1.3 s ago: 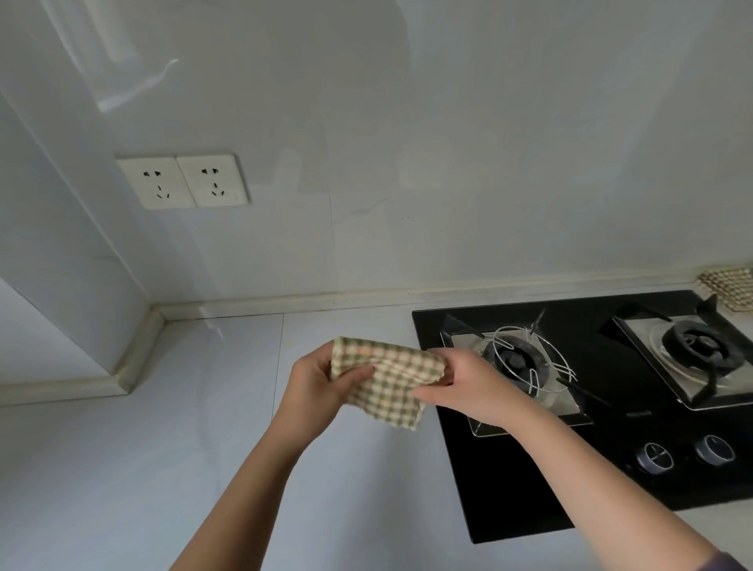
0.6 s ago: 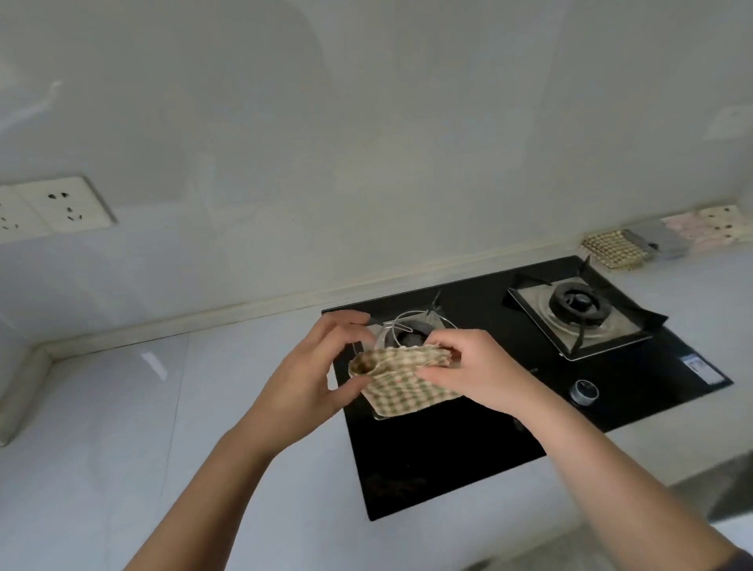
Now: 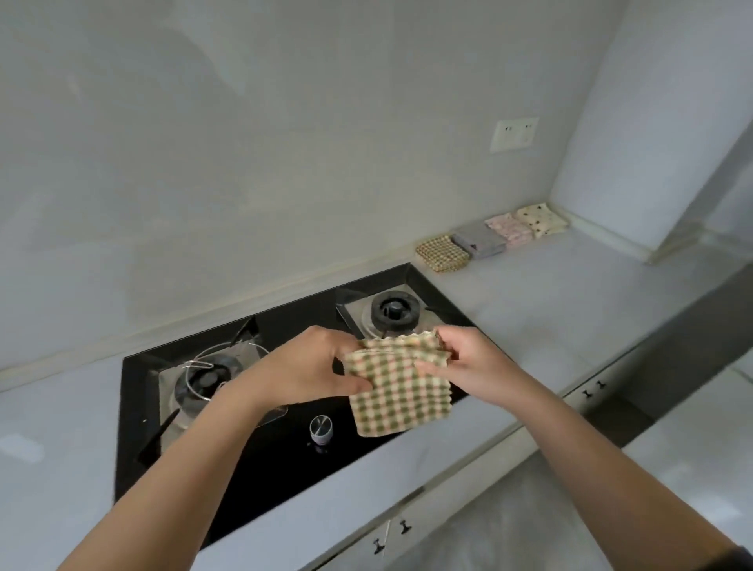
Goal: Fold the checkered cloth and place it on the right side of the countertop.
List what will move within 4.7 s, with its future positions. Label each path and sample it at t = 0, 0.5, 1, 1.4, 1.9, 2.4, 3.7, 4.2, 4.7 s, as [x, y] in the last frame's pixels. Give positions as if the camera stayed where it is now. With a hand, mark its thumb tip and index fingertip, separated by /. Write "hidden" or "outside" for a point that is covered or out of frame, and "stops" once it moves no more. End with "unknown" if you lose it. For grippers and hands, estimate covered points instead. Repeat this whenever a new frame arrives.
green and beige checkered cloth: [399, 385] [492, 287] [476, 259] [444, 246] [447, 245] stops
left hand: [369, 386]/[360, 380] [463, 264]/[466, 282] [456, 251]/[457, 258] [427, 238]/[425, 245] [448, 236]/[436, 234] [466, 238]/[446, 233] [486, 236]/[460, 233] [491, 246]/[477, 239] [491, 242]/[469, 237]
right hand: [414, 363]/[412, 357] [502, 272]/[496, 273] [485, 246]/[491, 253] [453, 225]/[456, 234] [465, 223]/[460, 216] [483, 223]/[478, 214] [515, 220]/[513, 214] [507, 226]/[494, 222] [514, 226]/[496, 221]

